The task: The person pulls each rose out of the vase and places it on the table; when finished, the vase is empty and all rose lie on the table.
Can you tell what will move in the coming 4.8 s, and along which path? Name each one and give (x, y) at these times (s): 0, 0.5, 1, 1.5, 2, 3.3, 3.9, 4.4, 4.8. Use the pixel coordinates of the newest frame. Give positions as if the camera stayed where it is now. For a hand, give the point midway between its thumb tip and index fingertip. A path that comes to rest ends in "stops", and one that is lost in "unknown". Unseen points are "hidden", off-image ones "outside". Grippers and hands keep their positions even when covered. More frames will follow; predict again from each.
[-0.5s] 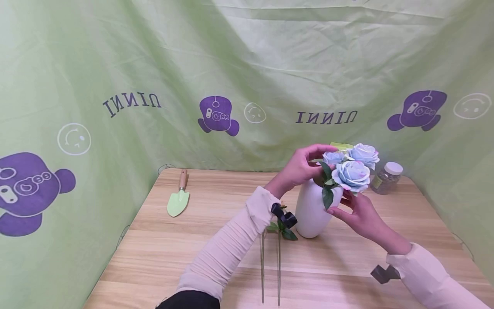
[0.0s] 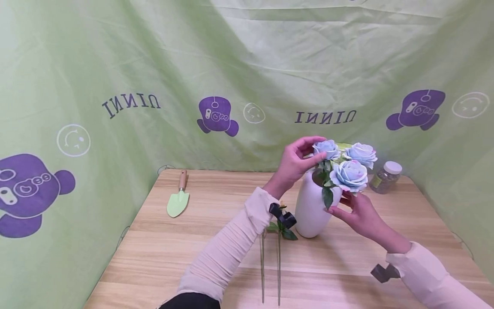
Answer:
small light blue rose: (326, 149) (318, 143) (313, 139) (305, 138) (298, 134) (274, 119) (265, 111) (256, 104) (243, 101)
left hand: (327, 148) (318, 141) (312, 137) (304, 136) (296, 132) (271, 118) (262, 111) (252, 103) (239, 100)

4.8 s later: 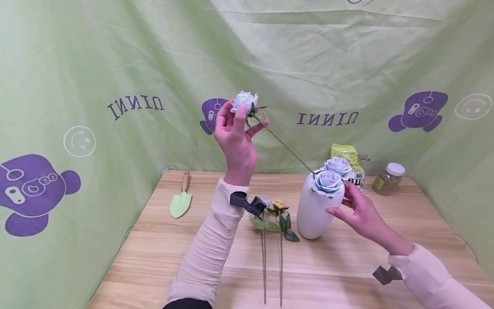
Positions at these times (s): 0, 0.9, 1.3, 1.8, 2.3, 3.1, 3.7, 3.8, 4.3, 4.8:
small light blue rose: (245, 102) (221, 107) (230, 117) (248, 145) (242, 165) (243, 188) (245, 195) (246, 196) stops
left hand: (241, 102) (214, 104) (225, 114) (244, 140) (240, 160) (242, 185) (245, 193) (246, 194) (247, 195) (247, 198)

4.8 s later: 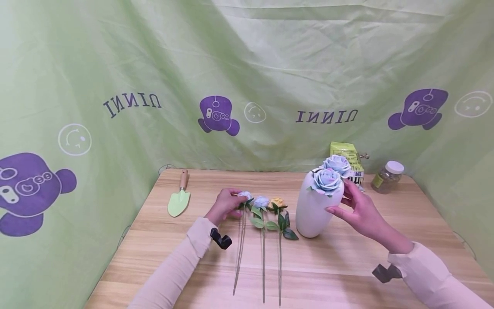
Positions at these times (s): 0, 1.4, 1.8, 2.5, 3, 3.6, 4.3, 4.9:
large light blue rose: (326, 180) (326, 180) (326, 180) (326, 180) (328, 180) (323, 175) (315, 165) (313, 159)
left hand: (246, 197) (245, 180) (273, 169) (325, 187) (330, 184) (327, 178) (321, 167) (319, 161)

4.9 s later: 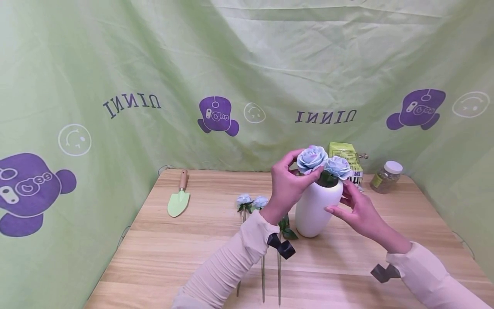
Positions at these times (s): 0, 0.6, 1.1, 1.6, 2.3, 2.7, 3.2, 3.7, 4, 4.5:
large light blue rose: (312, 159) (309, 154) (300, 148) (293, 142) (282, 132) (275, 128) (268, 124) (256, 120) (252, 117) (242, 112)
left hand: (318, 160) (316, 155) (307, 149) (300, 143) (290, 132) (283, 127) (276, 124) (266, 120) (260, 117) (251, 110)

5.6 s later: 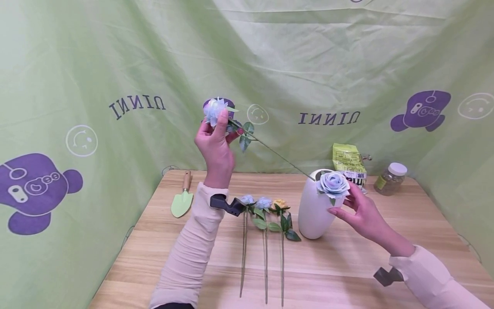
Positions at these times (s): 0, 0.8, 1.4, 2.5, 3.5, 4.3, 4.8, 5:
large light blue rose: (215, 112) (239, 133) (242, 153) (233, 174) (231, 194) (234, 198) stops
left hand: (224, 109) (245, 135) (247, 157) (237, 180) (234, 202) (236, 201) (232, 195) (230, 186)

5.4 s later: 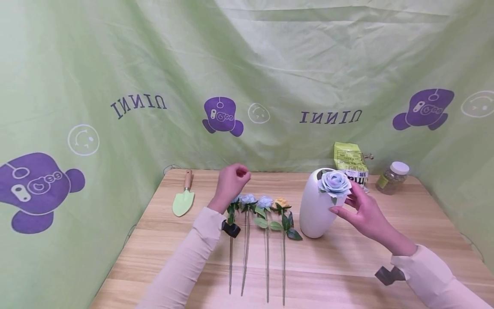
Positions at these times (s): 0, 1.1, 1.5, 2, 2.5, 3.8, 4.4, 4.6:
large light blue rose: (334, 183) (334, 183) (335, 183) (331, 174) (325, 164) (313, 154) (301, 146) (297, 141)
left hand: (249, 173) (323, 183) (335, 187) (334, 178) (327, 167) (316, 157) (304, 148) (301, 144)

